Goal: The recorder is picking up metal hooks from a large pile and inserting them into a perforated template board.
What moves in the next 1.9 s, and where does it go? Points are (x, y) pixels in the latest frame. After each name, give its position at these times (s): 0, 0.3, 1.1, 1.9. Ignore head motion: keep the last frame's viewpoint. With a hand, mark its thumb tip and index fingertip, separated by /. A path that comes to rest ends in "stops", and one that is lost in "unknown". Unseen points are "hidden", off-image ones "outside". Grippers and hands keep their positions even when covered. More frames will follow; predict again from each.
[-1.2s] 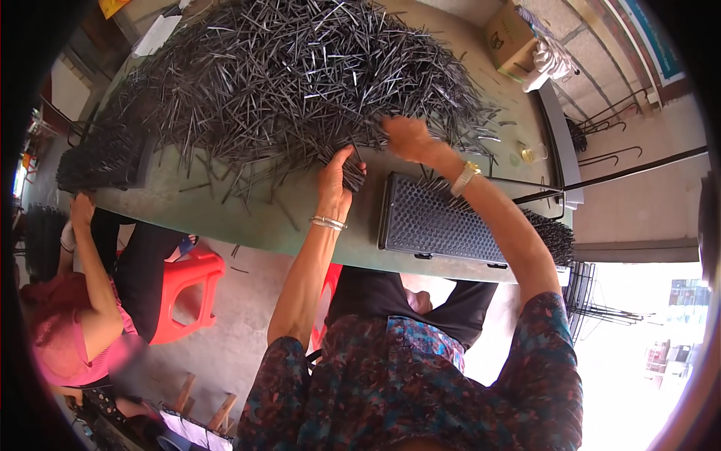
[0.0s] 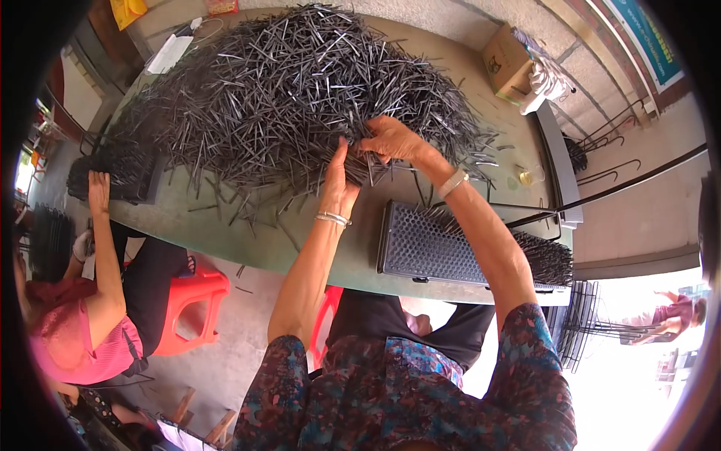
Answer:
bundle of dark metal hooks: (357, 167) (363, 168) (357, 165) (351, 193)
left hand: (342, 137)/(357, 139) (346, 137)/(360, 139) (368, 175)/(359, 164) (368, 193)/(357, 176)
right hand: (362, 145)/(368, 145) (358, 150)/(360, 146) (378, 126)/(360, 144) (348, 172)/(349, 169)

